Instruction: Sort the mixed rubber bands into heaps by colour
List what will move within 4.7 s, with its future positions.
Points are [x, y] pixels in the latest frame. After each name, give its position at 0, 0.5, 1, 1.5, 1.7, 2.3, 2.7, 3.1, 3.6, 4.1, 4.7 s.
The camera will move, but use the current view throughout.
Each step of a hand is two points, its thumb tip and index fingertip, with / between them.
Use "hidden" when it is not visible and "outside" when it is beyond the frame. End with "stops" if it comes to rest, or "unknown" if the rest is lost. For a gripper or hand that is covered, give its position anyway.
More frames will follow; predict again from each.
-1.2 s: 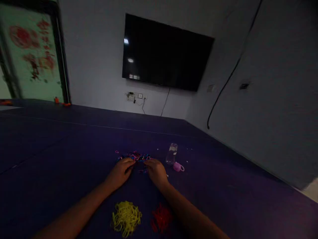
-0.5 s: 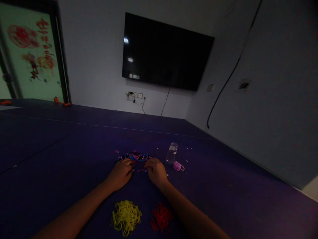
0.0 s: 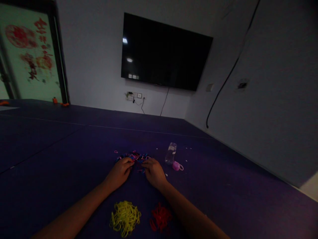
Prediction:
right hand: [147, 170]/[139, 169] [145, 172]/[136, 171] [145, 172]/[137, 168] [145, 172]/[137, 169] [144, 171]/[136, 167] [140, 173]/[134, 168] [141, 173]/[137, 170] [141, 171]/[137, 170] stops

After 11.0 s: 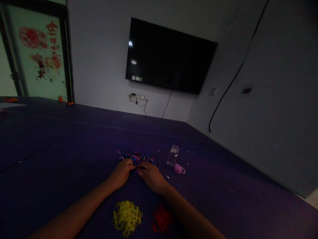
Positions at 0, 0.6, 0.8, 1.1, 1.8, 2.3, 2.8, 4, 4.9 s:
left hand: [129, 169]/[138, 171] [130, 169]/[137, 173] [128, 170]/[137, 173] [127, 171]/[137, 173] [129, 171]/[137, 174] [129, 170]/[137, 173] [131, 168]/[138, 170] [133, 166]/[139, 161] [135, 165]/[138, 160]

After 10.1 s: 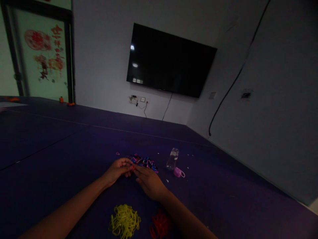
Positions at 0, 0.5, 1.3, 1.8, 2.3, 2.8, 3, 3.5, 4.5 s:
small bunch of red rubber bands: [133, 169] [133, 169] [134, 169] [134, 170] [134, 170] [145, 174] [151, 198] [158, 221] hidden
left hand: [134, 168]/[133, 165] [133, 168]/[131, 165] [133, 168]/[132, 165] [134, 169]/[133, 166] [135, 172]/[134, 166] [135, 172]/[135, 166] [135, 173]/[134, 167] [135, 174]/[135, 167] [130, 171]/[137, 173]
right hand: [137, 181]/[131, 170] [137, 181]/[131, 171] [137, 182]/[131, 172] [137, 181]/[131, 172] [137, 181]/[131, 173] [146, 165]/[143, 178] [146, 196]/[150, 202] [159, 230]/[161, 219] [144, 169]/[142, 169]

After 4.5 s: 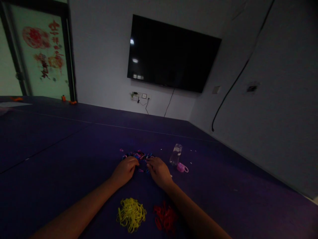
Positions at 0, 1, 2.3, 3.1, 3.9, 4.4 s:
right hand: [148, 165]/[146, 165] [145, 170]/[142, 163] [143, 174]/[138, 167] [142, 175]/[138, 166] [142, 174]/[140, 164] [143, 172]/[140, 163]

